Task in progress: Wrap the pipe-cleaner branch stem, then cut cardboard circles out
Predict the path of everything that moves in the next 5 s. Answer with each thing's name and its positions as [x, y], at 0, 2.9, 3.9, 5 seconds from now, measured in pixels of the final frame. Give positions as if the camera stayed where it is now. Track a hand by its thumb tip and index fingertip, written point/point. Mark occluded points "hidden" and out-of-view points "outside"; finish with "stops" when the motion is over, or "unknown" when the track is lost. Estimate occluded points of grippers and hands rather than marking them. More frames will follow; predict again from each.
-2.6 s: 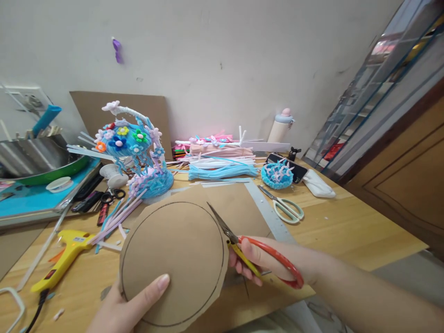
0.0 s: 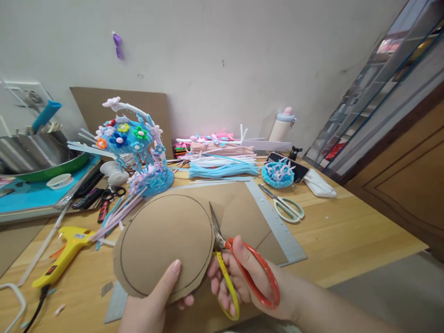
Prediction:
red and yellow scissors: [224, 250] [240, 237] [234, 224] [374, 236]
round cardboard cutout: [166, 244] [178, 265] [186, 254] [315, 218]
left hand: [188, 261]/[175, 248] [168, 294]/[175, 302] [173, 265]/[173, 285] [248, 230]/[228, 201]
right hand: [239, 234]/[213, 277] [241, 233]/[246, 261] [230, 211]/[244, 239] [343, 240]/[356, 245]

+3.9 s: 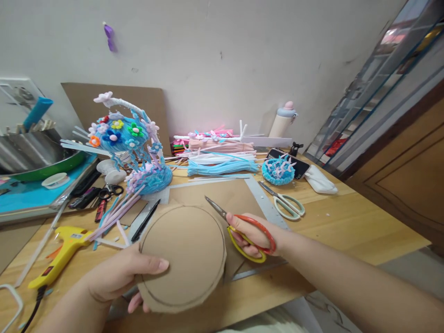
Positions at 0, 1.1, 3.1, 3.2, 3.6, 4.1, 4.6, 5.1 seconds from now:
red and yellow scissors: [232, 223] [378, 234] [246, 229] [229, 228] [217, 220] [264, 181] [259, 184] [256, 188]
round cardboard cutout: [182, 256] [316, 217] [243, 230] stops
angular cardboard piece with drawn circle: hidden [173, 248] [173, 248] [173, 248] [183, 250] [224, 182] [224, 185] [220, 195]
triangular cardboard scrap: [234, 200] [250, 224] hidden hidden hidden hidden hidden hidden
cardboard offcut: hidden hidden [180, 200] [180, 200] [180, 200] [184, 229] [122, 317] hidden
left hand: [169, 267]/[170, 286] [247, 228]/[227, 199] unknown
right hand: [229, 210]/[243, 238] [345, 239]/[358, 243] [234, 232]/[240, 236] [218, 236]/[226, 236] [208, 233]/[216, 224] [248, 185]/[257, 186] [245, 187]/[254, 188] [242, 191]/[251, 191]

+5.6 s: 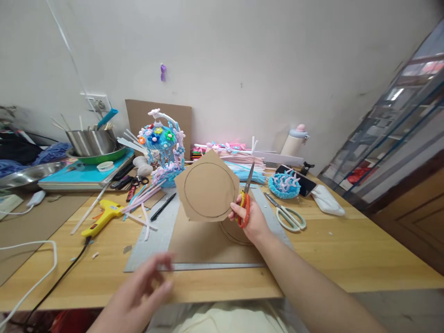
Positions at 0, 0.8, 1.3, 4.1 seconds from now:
red and yellow scissors: [246, 197] [228, 214] [230, 215] [223, 223]
angular cardboard piece with drawn circle: [208, 189] [180, 195] [188, 199] [185, 205]
left hand: [179, 267]/[178, 244] [180, 213]/[170, 205] [184, 220]/[181, 212] [205, 217]/[207, 237]
right hand: [231, 203]/[238, 202] [230, 220]/[222, 225] [226, 209]/[227, 229] [227, 214]/[210, 237]

